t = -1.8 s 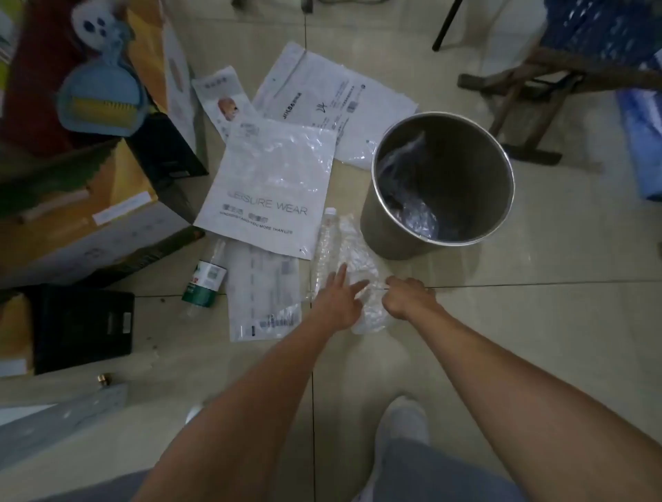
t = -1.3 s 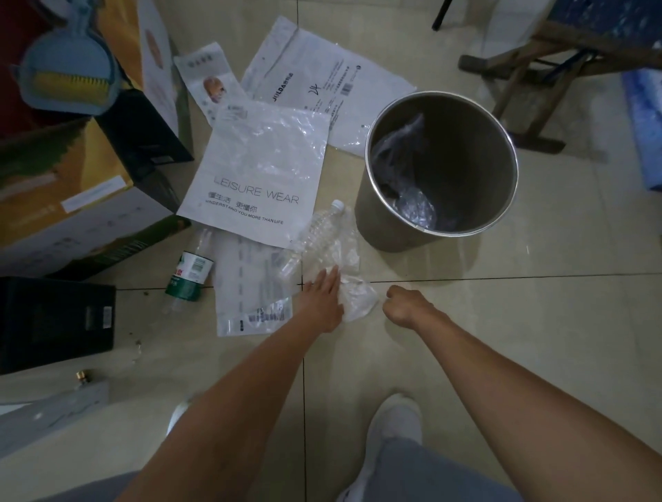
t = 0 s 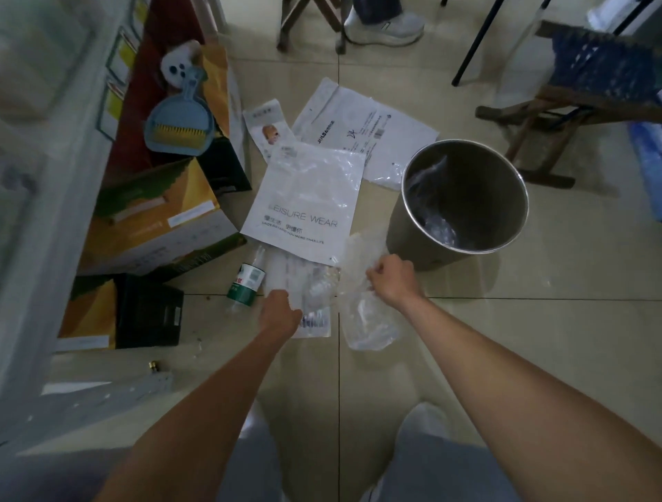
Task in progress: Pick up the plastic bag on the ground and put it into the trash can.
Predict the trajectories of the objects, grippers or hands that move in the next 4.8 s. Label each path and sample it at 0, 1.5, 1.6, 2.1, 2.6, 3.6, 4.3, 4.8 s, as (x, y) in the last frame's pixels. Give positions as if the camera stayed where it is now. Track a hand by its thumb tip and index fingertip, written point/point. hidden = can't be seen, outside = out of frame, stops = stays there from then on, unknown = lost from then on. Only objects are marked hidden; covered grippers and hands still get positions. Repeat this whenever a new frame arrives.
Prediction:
crumpled translucent plastic bag: (368, 298) (337, 335) (336, 332) (338, 311) (353, 318) (342, 337) (323, 289) hidden
frosted plastic bag with barcode: (297, 293) (329, 294) (333, 293) (354, 261) (357, 266) (351, 277) (339, 261) hidden
white LEISURE WEAR plastic bag: (306, 201) (306, 201) (306, 201) (306, 201) (306, 201) (334, 225) (328, 235) (335, 210)
left hand: (301, 311)/(287, 297) (347, 286)/(346, 286) (349, 282)/(344, 278) (321, 242)/(324, 245) (324, 252)/(293, 230) (308, 235)/(317, 248) (323, 201)/(316, 221) (311, 203)/(309, 199)
right hand: (371, 270)/(372, 284) (362, 218)/(351, 266) (339, 227)/(346, 260) (369, 256)/(366, 253) (371, 262)/(370, 258) (369, 261)/(364, 258) (357, 214)/(359, 214) (352, 204)/(355, 212)

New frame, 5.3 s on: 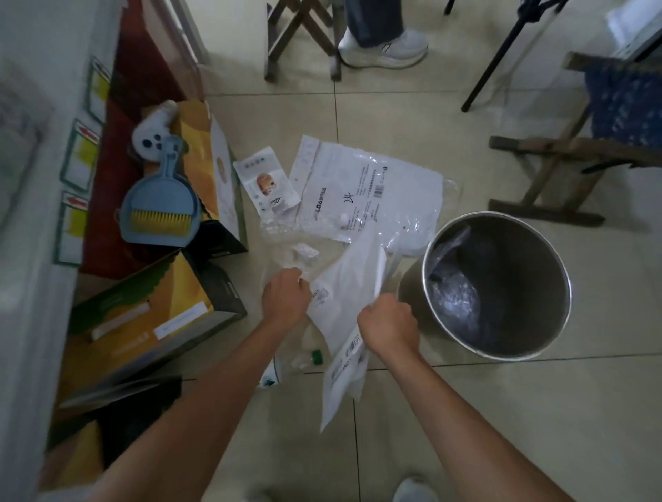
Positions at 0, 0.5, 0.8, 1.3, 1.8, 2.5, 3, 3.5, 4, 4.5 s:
white LEISURE WEAR plastic bag: (346, 308) (334, 321) (339, 355) (352, 329) (354, 310) (311, 383) (321, 380) (349, 371) (381, 358) (369, 372)
small clear plastic wrapper: (293, 254) (357, 303) (360, 312) (372, 297) (373, 290) hidden hidden hidden hidden hidden
white plastic bag with red and black logo: (367, 196) (367, 196) (367, 196) (367, 196) (334, 220) (335, 244) (331, 265) (353, 258) (355, 261) (348, 268)
small white snack packet: (266, 183) (266, 183) (266, 183) (266, 183) (266, 183) (266, 183) (266, 183) (266, 183) (266, 183) (281, 228)
left hand: (300, 278)/(298, 273) (353, 335)/(357, 345) (344, 323)/(350, 324) (351, 245)/(351, 231) (320, 249)/(321, 254) (330, 317)/(349, 296) (350, 323)/(354, 331) (265, 265)/(268, 260) (294, 240)/(282, 225) (291, 261)/(267, 244)
right hand: (372, 309)/(371, 312) (359, 316)/(348, 334) (376, 335)/(373, 336) (392, 320)/(388, 326) (387, 310)/(385, 317) (367, 315)/(357, 324) (357, 298)/(354, 306) (380, 290)/(382, 294) (395, 278)/(395, 275) (385, 287)/(386, 282)

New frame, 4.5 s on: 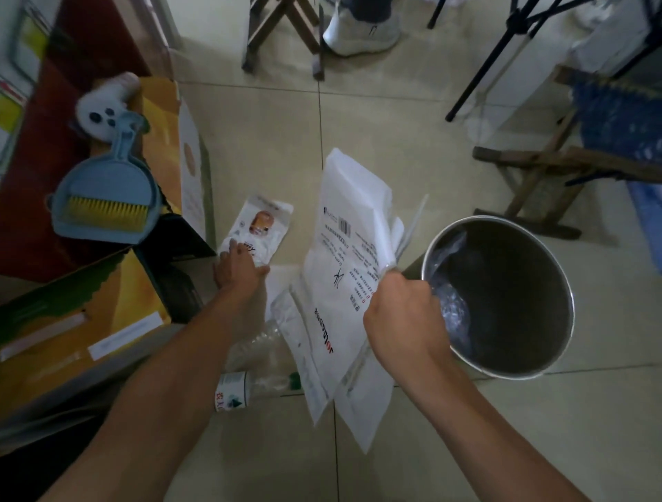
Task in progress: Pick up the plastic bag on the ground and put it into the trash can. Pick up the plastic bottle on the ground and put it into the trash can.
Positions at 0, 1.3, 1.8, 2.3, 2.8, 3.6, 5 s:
white plastic bag with red and black logo: (343, 271) (491, 442) outside (630, 314) (560, 302) (474, 297) (478, 338)
left hand: (267, 266)/(241, 247) (485, 447)/(468, 369) outside (513, 375)/(500, 320) (484, 348)/(500, 308) (451, 327)/(438, 321) (233, 437)/(226, 404)
right hand: (385, 296)/(384, 290) (451, 373)/(423, 351) outside (580, 345)/(546, 290) (492, 311)/(479, 303) (435, 324)/(436, 319) (291, 377)/(294, 366)

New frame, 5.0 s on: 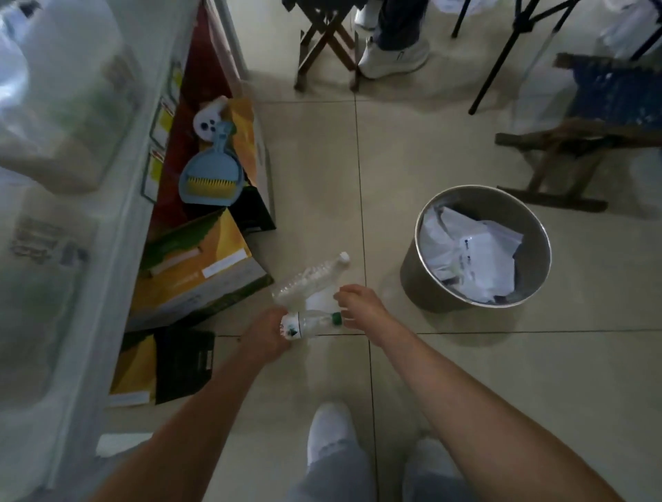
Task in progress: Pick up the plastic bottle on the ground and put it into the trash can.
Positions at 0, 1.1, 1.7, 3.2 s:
plastic bottle with green label and cap: (297, 325) (360, 314) (369, 315) (478, 234)
clear plastic bottle with white cap: (309, 279) (309, 279) (314, 276) (516, 203)
left hand: (293, 339)/(287, 320) (302, 338)/(282, 312) (314, 309)/(293, 298) (443, 272)/(447, 260)
right hand: (334, 296)/(336, 293) (341, 293)/(366, 287) (349, 297)/(371, 293) (454, 235)/(482, 213)

